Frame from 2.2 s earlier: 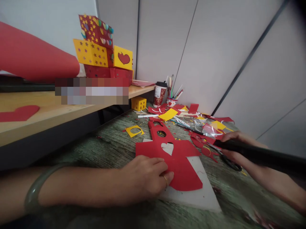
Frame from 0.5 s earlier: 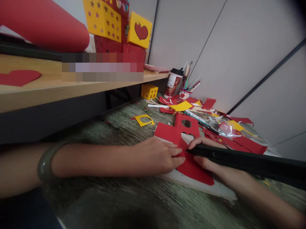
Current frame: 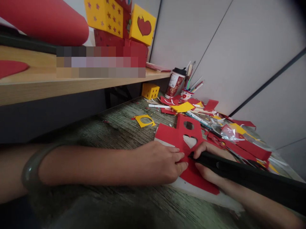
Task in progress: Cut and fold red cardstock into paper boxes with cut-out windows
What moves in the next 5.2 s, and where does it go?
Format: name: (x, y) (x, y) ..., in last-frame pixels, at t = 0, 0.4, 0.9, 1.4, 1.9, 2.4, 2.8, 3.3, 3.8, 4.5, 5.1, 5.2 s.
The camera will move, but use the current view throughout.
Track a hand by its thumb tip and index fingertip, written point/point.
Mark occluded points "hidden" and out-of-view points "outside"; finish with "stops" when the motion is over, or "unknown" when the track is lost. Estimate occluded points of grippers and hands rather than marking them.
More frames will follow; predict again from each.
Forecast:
black craft knife: (249, 176) (246, 177) (245, 183) (244, 184) (244, 170) (250, 155) (249, 167) (245, 172) (245, 178) (244, 183) (242, 181) (241, 180)
right hand: (199, 159)/(198, 159) (197, 161)/(197, 160) (200, 165)/(195, 162) (202, 166)/(197, 165) (202, 157)/(200, 153) (207, 150)/(200, 147) (202, 157)/(199, 151) (202, 159)/(200, 155) (202, 160)/(198, 156) (200, 162)/(201, 159) (200, 159)/(191, 151) (199, 160)/(191, 152)

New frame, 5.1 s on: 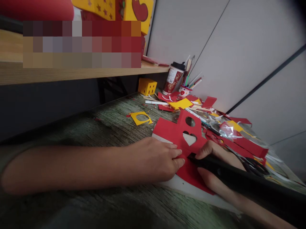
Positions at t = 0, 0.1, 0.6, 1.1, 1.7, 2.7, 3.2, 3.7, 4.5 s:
red cardstock box template with cut-out windows: (187, 147) (187, 146) (187, 146) (187, 146) (187, 147) (188, 138) (185, 139) (214, 160) (226, 161)
black craft knife: (249, 184) (248, 184) (249, 185) (253, 185) (257, 184) (270, 152) (247, 130) (226, 121) (246, 138)
left hand: (172, 163)/(183, 161) (173, 163)/(182, 161) (173, 163)/(182, 161) (173, 163)/(182, 161) (173, 164)/(180, 163) (164, 137)/(176, 145) (162, 141)/(177, 136) outside/(237, 213) outside/(226, 217)
right hand: (201, 159)/(191, 151) (200, 161)/(191, 152) (206, 167)/(194, 156) unknown

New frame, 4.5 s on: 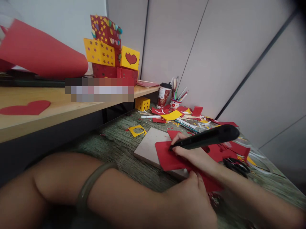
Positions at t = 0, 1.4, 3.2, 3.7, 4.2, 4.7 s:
red cardstock box template with cut-out windows: (201, 158) (194, 147) (191, 147) (192, 148) (203, 163) (203, 186)
black craft knife: (207, 138) (232, 148) (232, 163) (234, 163) (226, 146) (226, 145)
left hand: (203, 211)/(204, 203) (179, 153)/(181, 142) (177, 152)/(180, 143) (176, 153)/(180, 143) (183, 174)/(183, 172) (172, 169)/(175, 163)
right hand: (174, 149)/(174, 148) (184, 152)/(188, 152) (189, 160)/(190, 155) (189, 160)/(190, 155) (189, 157)/(187, 152) (188, 155)/(187, 152)

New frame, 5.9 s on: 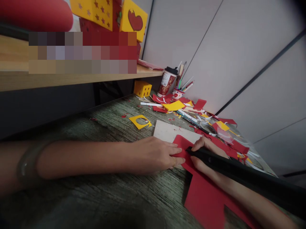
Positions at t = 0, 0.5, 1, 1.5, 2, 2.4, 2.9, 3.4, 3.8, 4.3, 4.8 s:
black craft knife: (246, 174) (245, 174) (247, 178) (250, 178) (251, 174) (249, 174) (249, 181) (250, 184) (253, 179) (251, 180) (249, 183)
right hand: (191, 153)/(196, 154) (191, 155)/(196, 155) (194, 158)/(198, 156) (197, 161)/(200, 159) (196, 157)/(199, 154) (195, 158)/(197, 155) (195, 159)/(198, 157) (198, 162)/(200, 161) (197, 159)/(198, 157) (196, 159)/(197, 159) (197, 162)/(199, 160)

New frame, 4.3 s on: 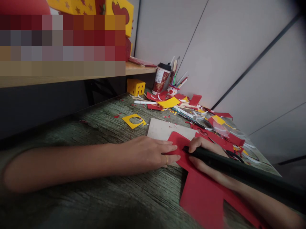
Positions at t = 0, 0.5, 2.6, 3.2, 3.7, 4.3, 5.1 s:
red cardstock box template with cut-out windows: (205, 186) (205, 187) (198, 147) (188, 134) (179, 141) stops
black craft knife: (246, 174) (245, 177) hidden (263, 161) (242, 137) (247, 143) (252, 145)
left hand: (166, 163)/(180, 158) (165, 163)/(180, 158) (222, 159)/(228, 169) (193, 126)/(199, 118) (178, 144)/(185, 137) (177, 154)/(185, 150) (176, 153)/(184, 149)

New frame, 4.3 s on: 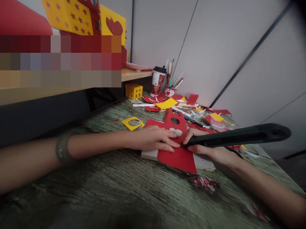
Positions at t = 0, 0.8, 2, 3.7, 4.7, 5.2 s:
red cardstock box template with cut-out windows: (175, 141) (175, 140) hidden hidden (161, 136) (161, 135)
black craft knife: (237, 137) (241, 138) (227, 125) (231, 130) (235, 136) (239, 137)
right hand: (189, 146)/(186, 146) (190, 147)/(188, 147) (186, 139)/(183, 138) (187, 139)/(185, 138) (188, 140)/(186, 139) (189, 141)/(187, 139)

